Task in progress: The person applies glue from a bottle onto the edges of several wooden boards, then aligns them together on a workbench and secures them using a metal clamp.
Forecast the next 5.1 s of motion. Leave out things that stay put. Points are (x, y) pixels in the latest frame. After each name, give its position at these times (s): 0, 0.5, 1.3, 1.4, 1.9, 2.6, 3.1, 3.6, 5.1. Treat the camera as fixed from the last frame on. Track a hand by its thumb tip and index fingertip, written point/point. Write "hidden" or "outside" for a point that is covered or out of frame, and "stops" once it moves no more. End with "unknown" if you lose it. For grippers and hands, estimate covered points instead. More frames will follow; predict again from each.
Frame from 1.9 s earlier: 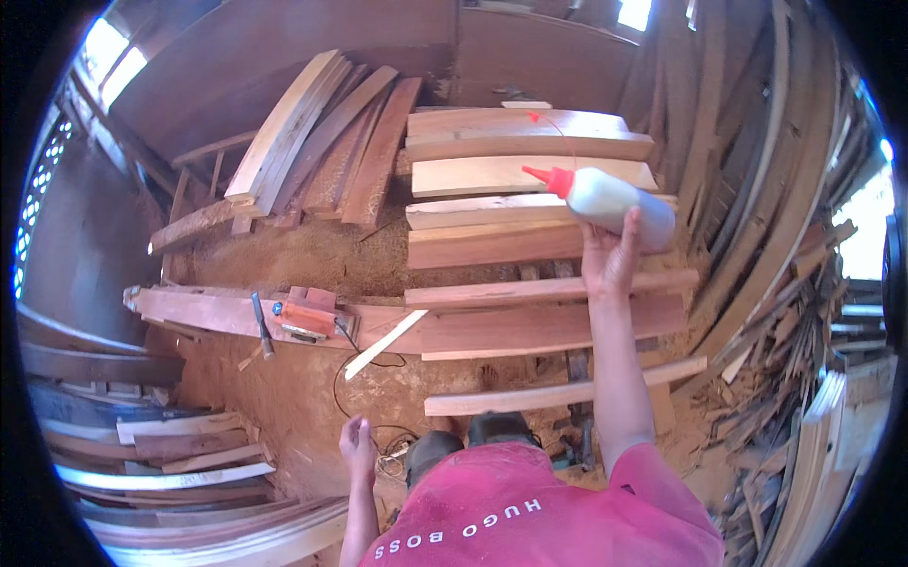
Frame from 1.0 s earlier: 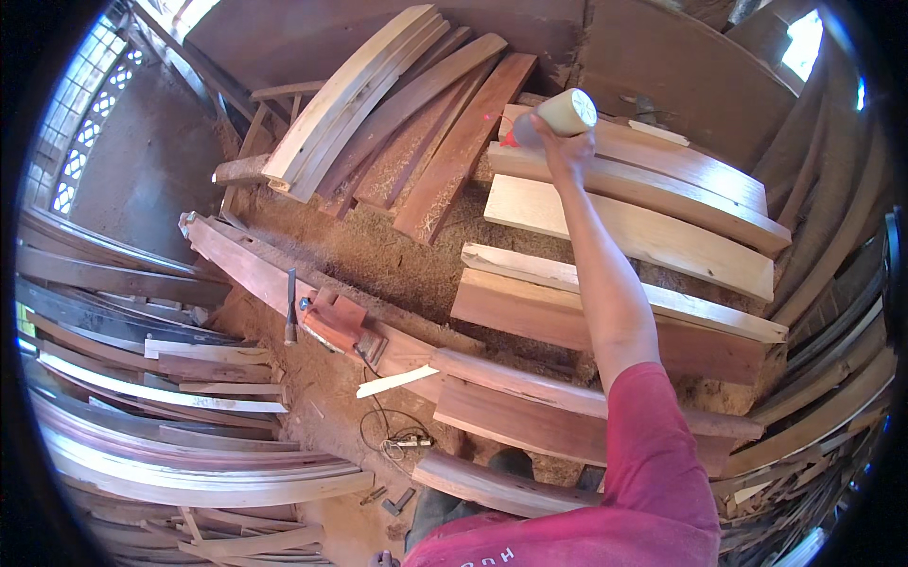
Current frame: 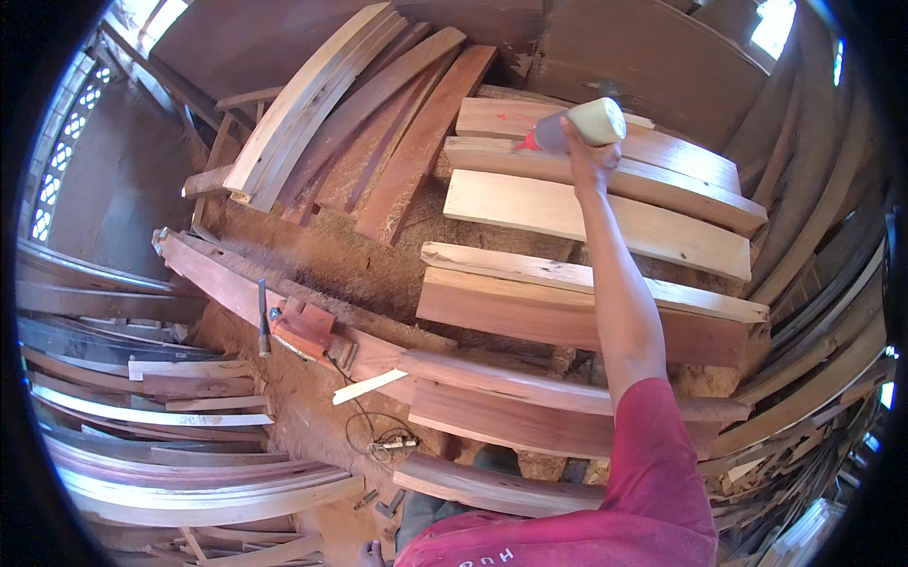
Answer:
glue bottle with red nozzle: (579, 128) (649, 151) (734, 195) (741, 200) (766, 218) (789, 240) (793, 258) (783, 258) (222, 303)
left hand: (380, 539)/(378, 542) (377, 527)/(373, 527) (375, 519)/(370, 517) (375, 518)/(369, 516) (362, 517)/(363, 508) (368, 498)/(358, 484) (369, 494)/(354, 478) (309, 470)/(306, 470) (245, 300)/(235, 295)
right hand: (562, 123)/(594, 123) (639, 143)/(668, 147) (731, 185)/(755, 196) (739, 191)/(763, 202) (767, 207)/(776, 217) (790, 230)/(799, 245) (800, 249)/(799, 263) (795, 277)/(780, 256) (349, 442)/(359, 441)

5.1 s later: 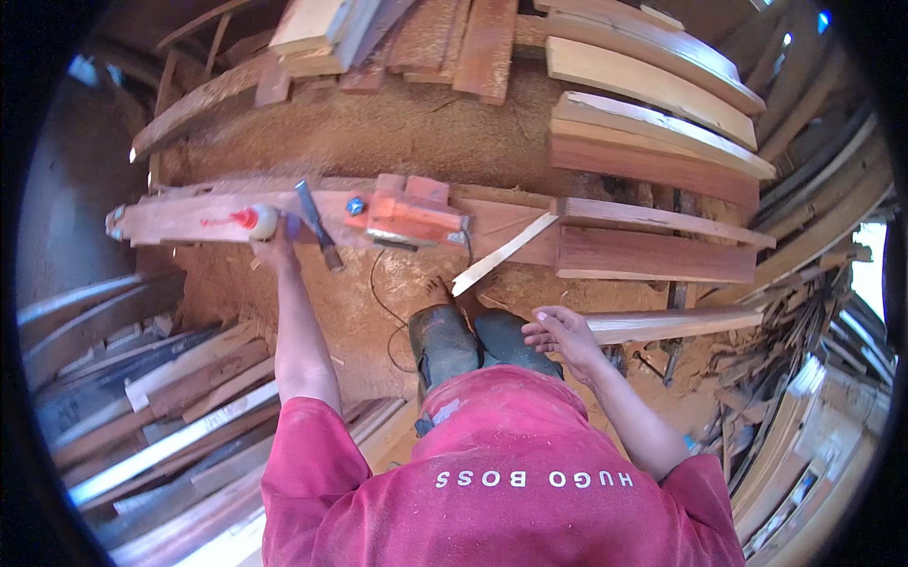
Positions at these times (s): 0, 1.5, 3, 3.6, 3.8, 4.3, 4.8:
pinkish-tan wooden board: (664, 54) (664, 54) (664, 54) (630, 93) (644, 86) (641, 79) (637, 84)
thin pale wood strip: (504, 252) (502, 246) (496, 210) stops
left hand: (286, 213)/(265, 214) (440, 234)/(442, 216) (506, 63)/(504, 57) (529, 47)/(516, 30) (555, 44)/(536, 27) (545, 35)/(527, 31) (537, 33)/(527, 42)
right hand: (540, 314)/(535, 314) (502, 232)/(525, 229) (747, 117)/(747, 119) (755, 136)/(759, 136) (752, 130)/(757, 127) (754, 115)/(755, 117) (746, 118)/(749, 124)

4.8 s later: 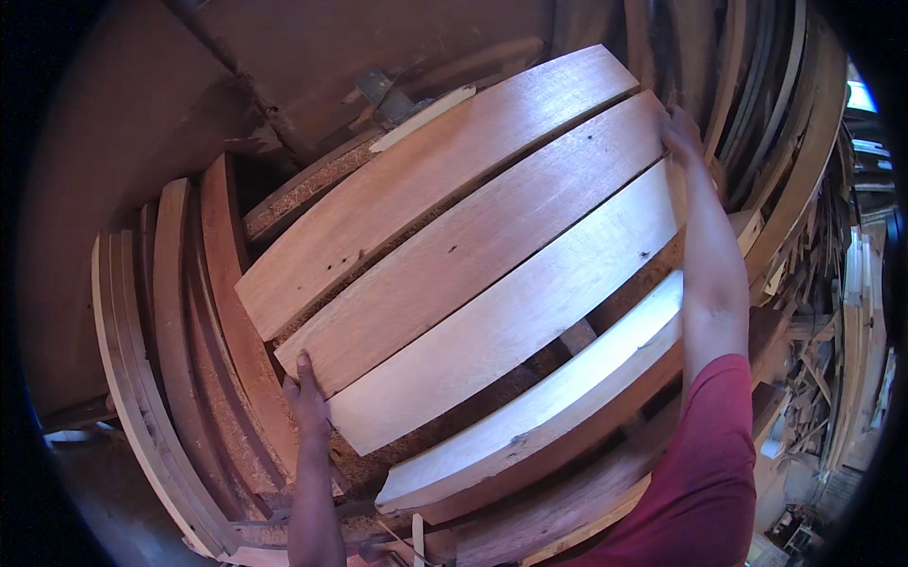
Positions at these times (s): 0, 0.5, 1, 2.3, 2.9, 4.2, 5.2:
pinkish-tan wooden board: (475, 238) (463, 235) stops
pale cream wooden board: (518, 309) (518, 309) (518, 309) (519, 317) (504, 302) (511, 302) (511, 292)
left hand: (300, 358)/(308, 354) (289, 352)/(300, 355) (296, 343)/(307, 352) (327, 403)/(328, 394) (346, 397)/(345, 393) (317, 384)/(335, 371) outside/(350, 557)
right hand: (662, 113)/(669, 112) (656, 107)/(660, 108) (658, 104)/(661, 100) (692, 125)/(707, 143) (684, 134)/(691, 150) (701, 141)/(705, 151) (729, 124)/(715, 100)

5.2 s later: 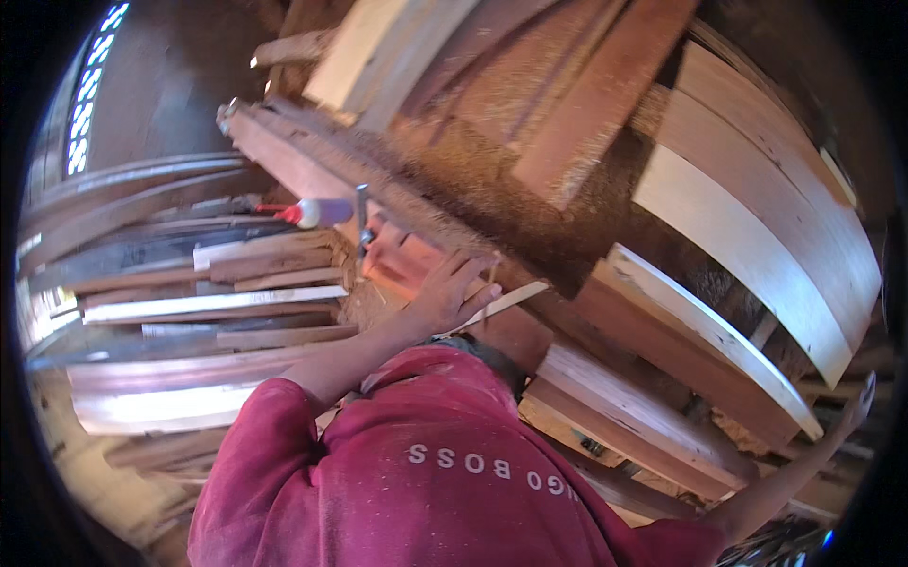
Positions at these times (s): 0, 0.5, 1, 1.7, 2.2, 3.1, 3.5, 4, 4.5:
glue bottle with red nozzle: (319, 213) (330, 206) (312, 198) (481, 534) (596, 564) (701, 307) (694, 292) (710, 296) (748, 361)
left hand: (490, 288)/(488, 257) (340, 207)/(334, 201) (319, 194)/(305, 184) (471, 546)/(499, 541) (483, 495)/(494, 470) (431, 428)/(438, 427) (443, 430)/(452, 427) (440, 428)/(449, 426) (446, 420)/(454, 418)
right hand: (866, 383)/(873, 371) (755, 558)/(783, 536) (439, 513)/(465, 499) (506, 548)/(497, 519) outside/(618, 555) (706, 322)/(739, 306) (689, 300)/(732, 282) (703, 301)/(745, 290) (748, 365)/(782, 356)

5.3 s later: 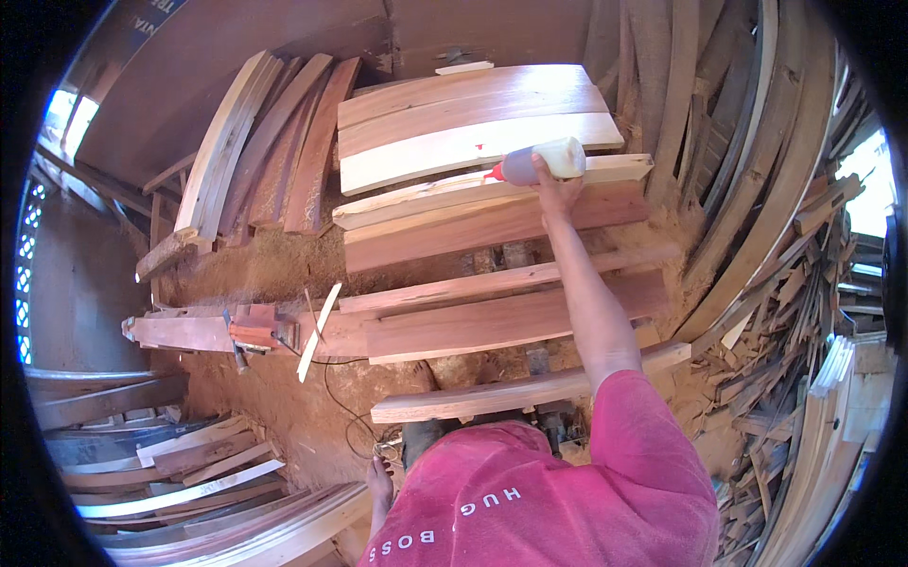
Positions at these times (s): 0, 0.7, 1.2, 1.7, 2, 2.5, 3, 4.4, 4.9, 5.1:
glue bottle with red nozzle: (541, 162) (634, 167) (668, 170) (691, 177) (694, 183) (642, 183) (410, 271) (521, 279) (595, 281) (617, 281)
left hand: (374, 458)/(384, 459) (372, 450)/(381, 451) (369, 451)/(378, 454) (369, 450)/(377, 453) (370, 452)/(379, 456) (377, 447)/(384, 447) (377, 453)/(387, 454) (369, 437)/(379, 439) (377, 428)/(387, 431) (378, 427)/(387, 431)
right hand: (536, 158)/(569, 147) (628, 159)/(649, 164) (669, 161)/(689, 167) (694, 167)/(709, 177) (700, 174)/(704, 187) (672, 194)/(652, 186) (409, 270)/(425, 250) (518, 277)/(540, 262) (596, 279)/(622, 267) (618, 279)/(646, 273)

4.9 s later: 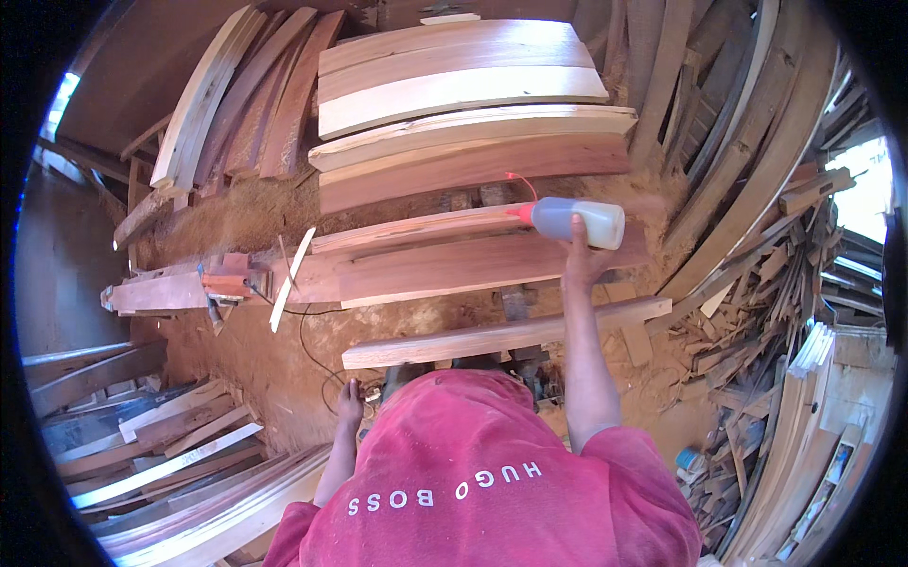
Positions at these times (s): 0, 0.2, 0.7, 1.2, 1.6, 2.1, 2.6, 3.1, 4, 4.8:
glue bottle with red nozzle: (575, 223) (597, 225) (644, 233) (675, 235) (689, 237) (694, 241) (674, 242) (458, 226) (392, 326) (481, 335)
left hand: (351, 379)/(361, 384) (352, 378)/(361, 383) (352, 377)/(360, 383) (349, 376)/(356, 381) (349, 375)/(354, 382) (344, 374)/(350, 380) (350, 370)/(357, 376) (347, 384)/(357, 387) (369, 363)/(357, 343) (369, 359)/(359, 343)
right hand: (576, 220)/(603, 212) (599, 223)/(627, 220) (649, 229)/(670, 231) (680, 231)/(695, 237) (696, 234)/(706, 242) (701, 236)/(710, 246) (694, 262)/(677, 242) (481, 226)/(474, 215) (392, 329)/(399, 308) (484, 338)/(501, 315)

